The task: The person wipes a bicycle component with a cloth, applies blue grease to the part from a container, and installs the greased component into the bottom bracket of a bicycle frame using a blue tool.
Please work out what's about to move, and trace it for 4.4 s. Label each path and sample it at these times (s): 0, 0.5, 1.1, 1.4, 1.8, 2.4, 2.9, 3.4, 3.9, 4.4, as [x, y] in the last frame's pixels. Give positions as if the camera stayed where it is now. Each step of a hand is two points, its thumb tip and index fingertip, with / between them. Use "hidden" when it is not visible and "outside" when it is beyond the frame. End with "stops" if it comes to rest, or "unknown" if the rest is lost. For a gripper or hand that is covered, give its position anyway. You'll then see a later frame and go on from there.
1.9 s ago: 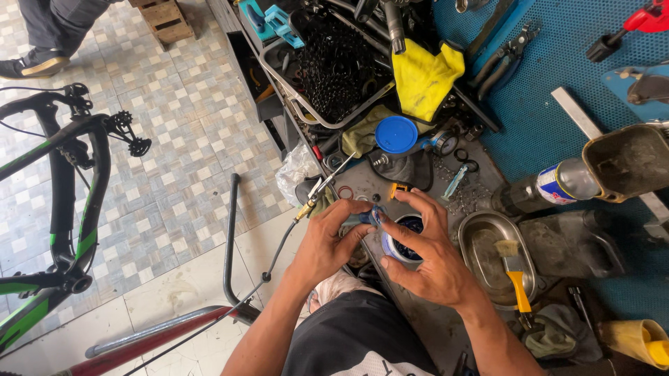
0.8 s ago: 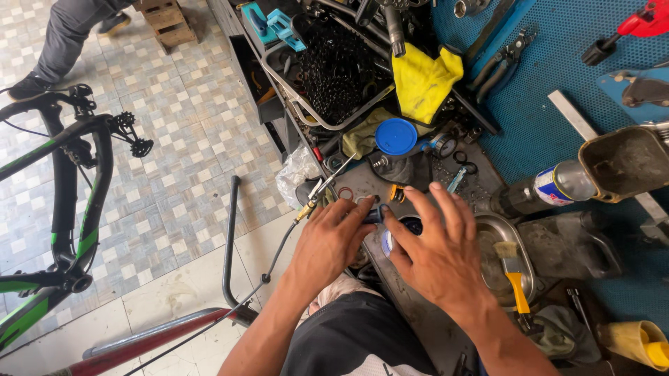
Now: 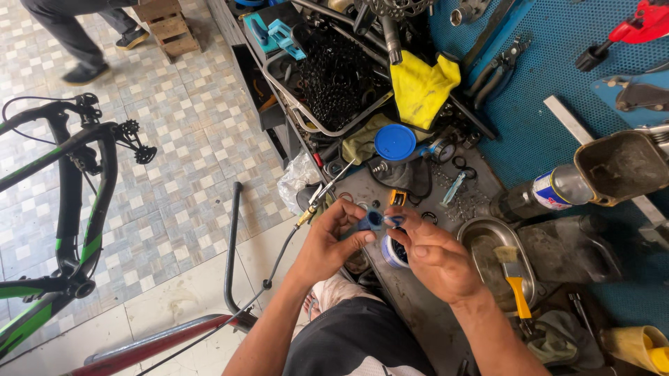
blue syringe barrel: [369, 221] [370, 223] [366, 222] [361, 219] [370, 216] [364, 184] [346, 192] [319, 203] [335, 204] [326, 202]
left hand: [374, 238]/[365, 221] [373, 238]/[365, 223] [371, 235]/[360, 218] [368, 227]/[358, 212] [375, 223]/[370, 209] [374, 192]/[363, 182] [355, 198]/[347, 191] [327, 210]/[319, 204] [344, 213]/[338, 202] [333, 211]/[329, 201]
right hand: [423, 250]/[395, 221] [405, 257]/[392, 222] [401, 253]/[389, 230] [393, 260]/[385, 234] [403, 237]/[397, 213] [434, 182]/[435, 163] [411, 161]/[420, 162] [395, 161]/[411, 150] [361, 147]/[365, 143] [437, 169]/[446, 146]

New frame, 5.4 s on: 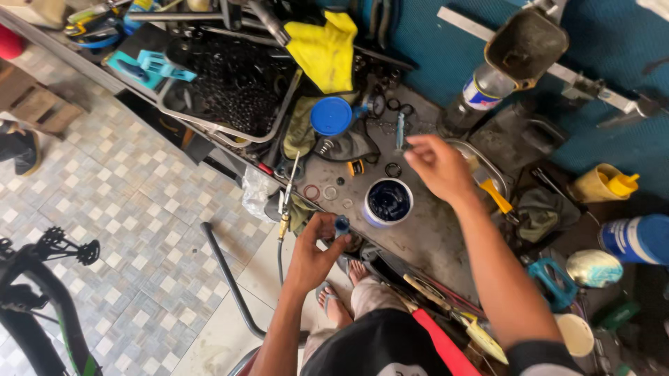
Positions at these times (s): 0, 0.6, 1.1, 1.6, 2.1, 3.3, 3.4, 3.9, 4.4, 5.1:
blue syringe barrel: [341, 227] [289, 245] [350, 192] [356, 193] [355, 195] [365, 185] [364, 191] [364, 193] [350, 195] [272, 224]
blue and white grease tub: [387, 203] [387, 203] [383, 211] [386, 209] [382, 209] [459, 213] [541, 217] outside outside hidden
round blue lid: [330, 116] [343, 113] [389, 203] [391, 200] [387, 202] [481, 206] [575, 211] outside hidden hidden
left hand: [348, 239]/[339, 223] [298, 257]/[286, 241] [367, 196]/[357, 190] [374, 199]/[364, 191] [372, 196]/[362, 191] [386, 185]/[375, 180] [385, 192]/[374, 184] [379, 199]/[375, 184] [359, 207]/[362, 182] [283, 234]/[268, 218]
right hand: [408, 158]/[410, 142] [359, 113]/[365, 103] [400, 228]/[398, 216] [402, 232]/[403, 219] [403, 183]/[407, 187] [447, 226]/[509, 199] [521, 226]/[601, 217] outside [616, 227]/outside [385, 137]/[402, 121]

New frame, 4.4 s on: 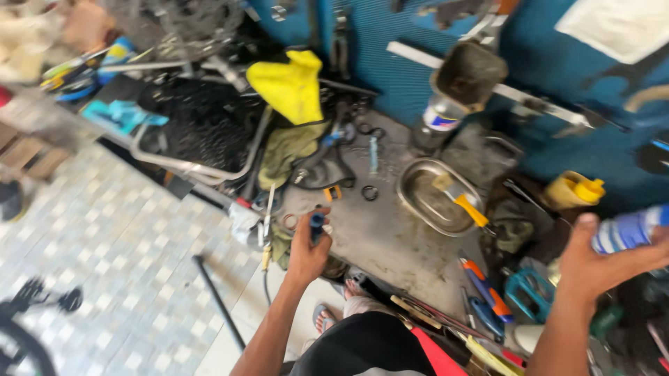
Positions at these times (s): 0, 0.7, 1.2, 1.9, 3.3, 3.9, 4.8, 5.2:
blue syringe barrel: [316, 225] [238, 266] [208, 292] [161, 373] outside outside outside outside
pale blue syringe plunger: [373, 155] [360, 142] [295, 225] [203, 336] outside outside outside outside
left hand: [326, 236]/[326, 210] [251, 275]/[235, 261] [215, 301]/[202, 284] outside/[150, 363] outside outside outside outside
right hand: [581, 223]/[650, 227] [351, 157]/[365, 140] [297, 238]/[290, 222] [189, 369]/[177, 353] [321, 177]/[326, 164] [330, 173]/[326, 170] outside outside

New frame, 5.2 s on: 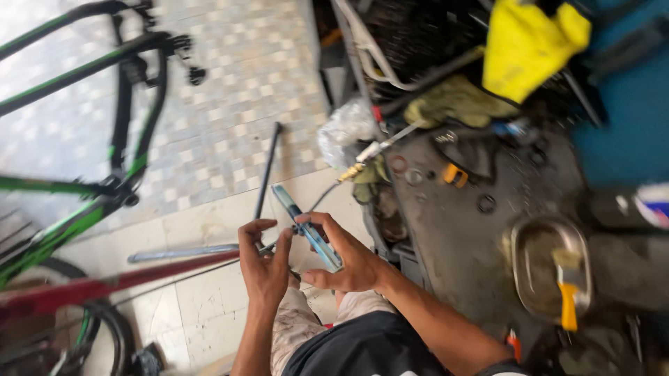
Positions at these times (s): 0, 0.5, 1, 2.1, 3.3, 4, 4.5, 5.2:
blue syringe barrel: [320, 248] [458, 289] [516, 310] [416, 245] [260, 310] [266, 300] [241, 232] [216, 178]
pale blue syringe plunger: [286, 204] [469, 231] [545, 257] [392, 191] [230, 278] [276, 315] [257, 260] [240, 193]
thin red spacer ring: [398, 163] [398, 163] hidden [317, 201] hidden hidden hidden hidden
left hand: [289, 234]/[275, 224] [424, 214]/[422, 211] [444, 170]/[450, 158] [321, 199]/[323, 194] [228, 283]/[240, 277] [249, 287]/[259, 280] [220, 254]/[229, 248] [199, 172]/[210, 171]
right hand: [309, 281]/[301, 220] [427, 295]/[460, 255] [479, 307]/[528, 279] [403, 268]/[410, 211] [258, 332]/[252, 296] [263, 331]/[270, 299] [257, 276]/[254, 254] [228, 189]/[235, 183]

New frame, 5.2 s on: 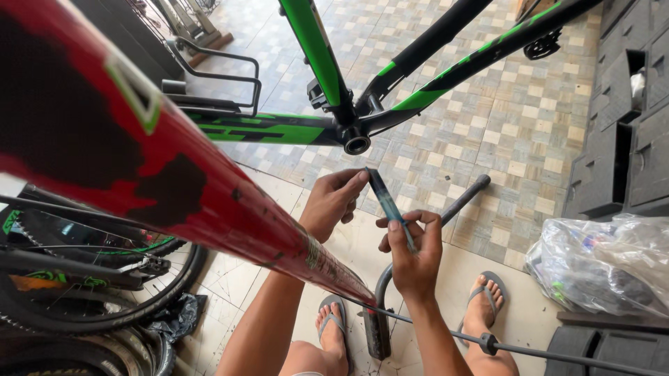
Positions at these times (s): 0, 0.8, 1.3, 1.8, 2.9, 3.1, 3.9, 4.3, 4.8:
blue syringe barrel: [383, 195] [378, 156] [377, 158] [376, 159] [375, 168] [380, 165] [376, 154] [379, 151] [378, 168]
pale blue syringe plunger: [408, 238] [399, 196] [398, 199] [397, 200] [397, 206] [401, 202] [397, 193] [400, 191] [398, 201]
left hand: [365, 173]/[374, 178] [368, 145]/[383, 154] [367, 146]/[382, 155] [365, 148]/[381, 155] [366, 158]/[381, 165] [371, 153]/[386, 163] [364, 144]/[382, 152] [369, 141]/[385, 150] [369, 154]/[384, 164]
right hand: [394, 222]/[407, 217] [387, 179]/[398, 180] [386, 179]/[396, 180] [387, 180]/[397, 183] [385, 187]/[396, 189] [389, 184]/[401, 186] [385, 173]/[397, 176] [388, 171]/[401, 174] [387, 183]/[399, 186]

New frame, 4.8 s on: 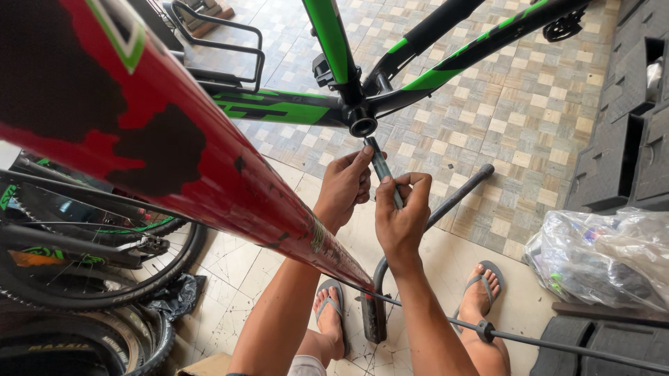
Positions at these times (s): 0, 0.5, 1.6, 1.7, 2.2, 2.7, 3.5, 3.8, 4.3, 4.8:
blue syringe barrel: [378, 162] [383, 154] [395, 197] [413, 194] [375, 202] [387, 193] [407, 163] [404, 144] [399, 134] [400, 131]
thin red spacer ring: hidden hidden hidden hidden hidden hidden [369, 156] [367, 148] [360, 135] [362, 135]
left hand: [369, 147]/[385, 158] [372, 141]/[389, 152] [361, 178]/[378, 184] [335, 164]/[369, 170] [329, 164]/[377, 172] [350, 180]/[365, 195] [361, 159]/[361, 157] [359, 152]/[359, 148] [352, 140]/[348, 148] [354, 139]/[348, 150]
right hand: [387, 179]/[399, 182] [393, 173]/[407, 178] [377, 221]/[380, 210] [384, 210]/[388, 205] [363, 206]/[368, 193] [366, 198]/[374, 195] [375, 166]/[379, 161] [374, 147]/[377, 144] [369, 136]/[373, 140] [369, 132]/[377, 141]

